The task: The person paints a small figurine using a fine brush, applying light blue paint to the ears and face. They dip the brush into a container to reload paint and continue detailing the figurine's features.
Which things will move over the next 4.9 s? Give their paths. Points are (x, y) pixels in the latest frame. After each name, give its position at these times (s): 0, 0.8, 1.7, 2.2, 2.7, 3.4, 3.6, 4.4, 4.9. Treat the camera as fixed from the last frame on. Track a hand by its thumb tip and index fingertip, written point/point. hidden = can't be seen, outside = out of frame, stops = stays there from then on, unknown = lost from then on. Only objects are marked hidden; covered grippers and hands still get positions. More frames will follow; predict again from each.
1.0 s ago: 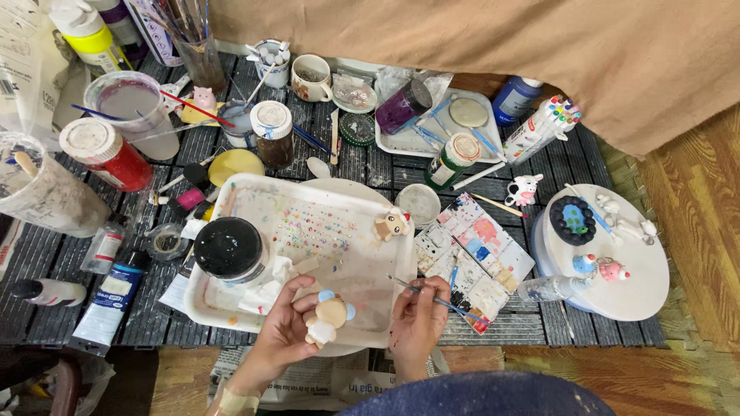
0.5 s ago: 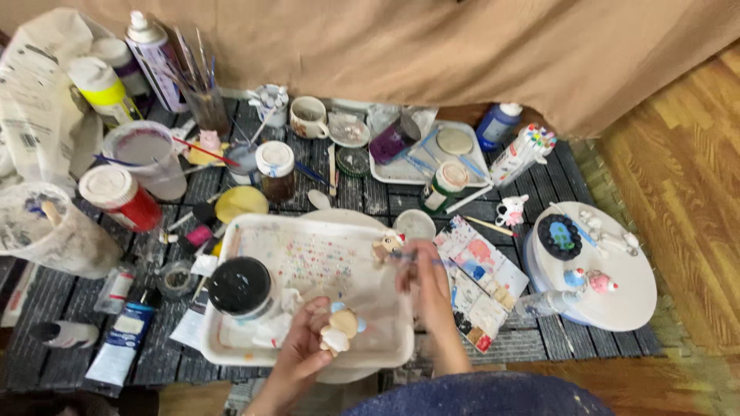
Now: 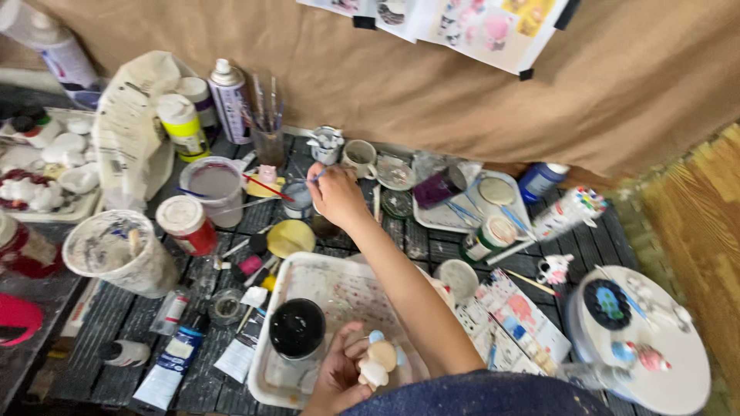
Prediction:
small tan figurine with blue ears: (380, 358) (367, 348) (364, 346) (351, 375) (357, 390) (357, 359) stops
fine blue-handled paintbrush: (317, 177) (318, 154) (335, 160) (446, 233) (347, 179) (302, 160) (300, 176) (309, 152) (311, 153)
left hand: (368, 392)/(359, 322) (354, 375)/(348, 318) (354, 375)/(349, 317) (336, 404)/(341, 333) outside/(353, 346) (348, 385)/(353, 336) (356, 377)/(359, 336) (349, 376)/(357, 339) (348, 375)/(357, 340)
right hand: (308, 184)/(314, 179) (314, 160)/(321, 161) (333, 162)/(336, 161) (455, 228)/(446, 228) (339, 178)/(345, 175) (295, 174)/(303, 172) (297, 183)/(303, 175) (298, 155)/(306, 152) (298, 152)/(313, 143)

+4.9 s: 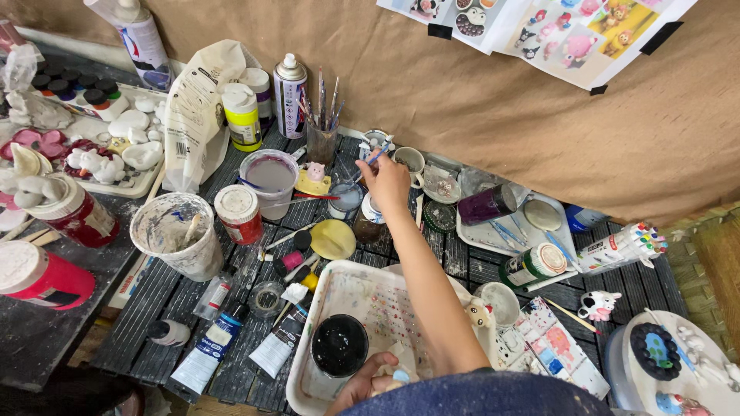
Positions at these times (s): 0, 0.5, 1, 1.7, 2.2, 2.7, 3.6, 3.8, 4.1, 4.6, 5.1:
small tan figurine with blue ears: (395, 380) (383, 402) outside outside outside (436, 403) (430, 415) (432, 415) outside outside outside
fine blue-handled paintbrush: (370, 163) (409, 174) (445, 398) (445, 408) outside outside outside outside outside outside outside
crumpled white tissue: hidden hidden (386, 378) (395, 387) (459, 379) stops
left hand: (386, 397)/(394, 360) outside/(388, 361) outside/(362, 376) outside/(358, 371) outside/(442, 393) outside/(426, 368) outside/(422, 375) outside/(424, 376) outside/(428, 376) outside/(446, 385) outside/(458, 405)
right hand: (357, 161)/(372, 154) (395, 168)/(399, 170) (433, 400)/(438, 402) (438, 400)/outside outside outside outside outside outside outside outside

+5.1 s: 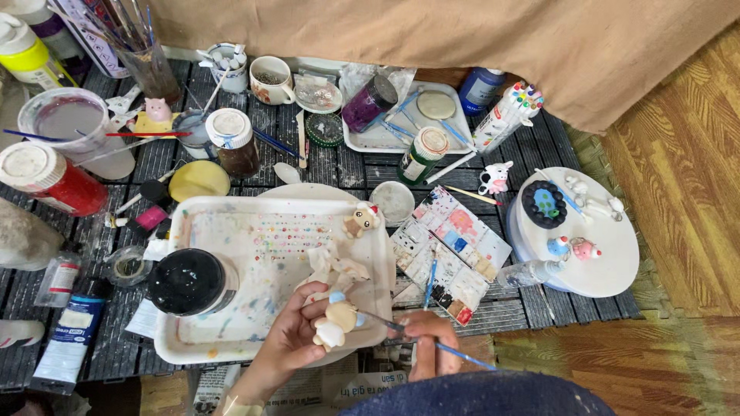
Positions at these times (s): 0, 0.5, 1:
fine blue-handled paintbrush: (428, 342) (406, 348) (406, 348)

